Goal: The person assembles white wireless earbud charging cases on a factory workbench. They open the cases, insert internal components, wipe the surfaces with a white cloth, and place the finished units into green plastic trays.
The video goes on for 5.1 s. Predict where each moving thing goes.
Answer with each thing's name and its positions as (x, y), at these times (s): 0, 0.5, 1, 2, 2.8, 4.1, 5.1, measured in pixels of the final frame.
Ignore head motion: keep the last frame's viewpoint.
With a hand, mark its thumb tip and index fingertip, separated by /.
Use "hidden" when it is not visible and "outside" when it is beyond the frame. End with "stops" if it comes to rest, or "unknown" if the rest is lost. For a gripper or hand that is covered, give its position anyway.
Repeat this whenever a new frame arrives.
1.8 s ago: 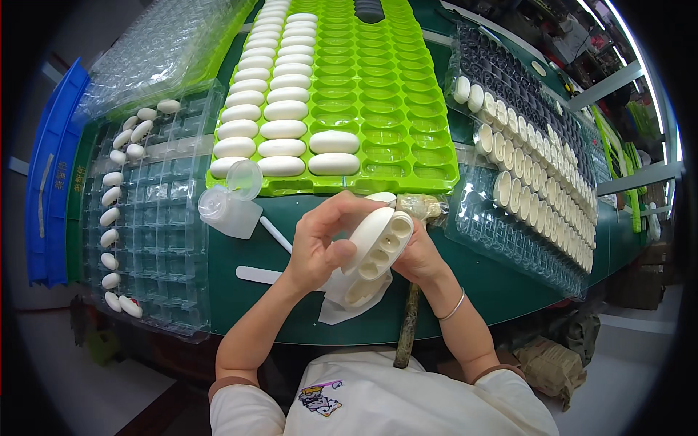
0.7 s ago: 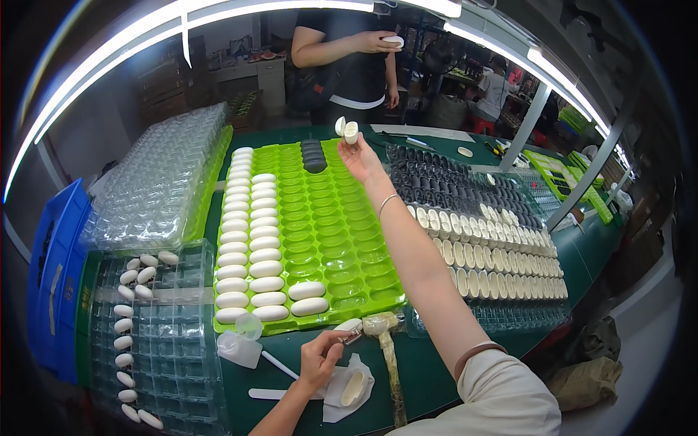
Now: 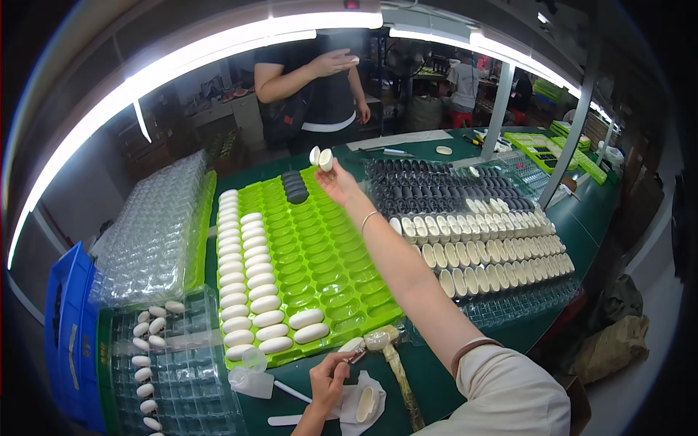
white earbud charging case with hinged lid: (322, 158) (325, 160) (324, 164) (322, 166) (324, 169) (325, 173) (327, 177)
right hand: (335, 159)/(323, 162) (338, 160)/(326, 163) (337, 163)/(326, 166) (335, 168)/(325, 168) (335, 172)/(327, 171) (336, 176)/(328, 174) (335, 182)/(332, 176)

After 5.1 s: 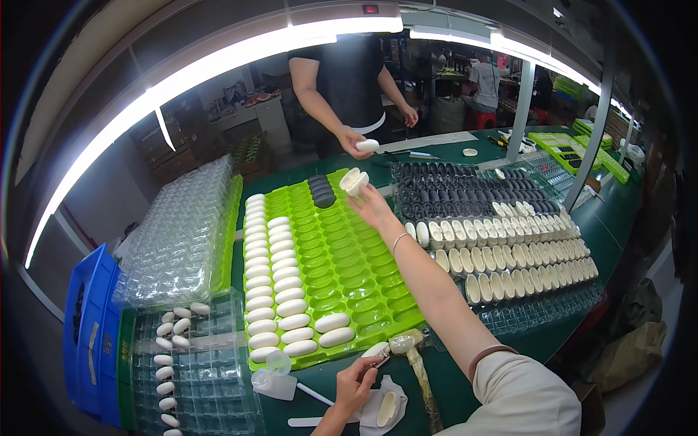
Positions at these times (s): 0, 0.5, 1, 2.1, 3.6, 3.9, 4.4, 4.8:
white earbud charging case with hinged lid: (353, 181) (355, 184) (351, 207) stops
right hand: (362, 185)/(359, 180) (362, 189)/(360, 183) (360, 211)/(359, 204) (360, 215)/(360, 209) stops

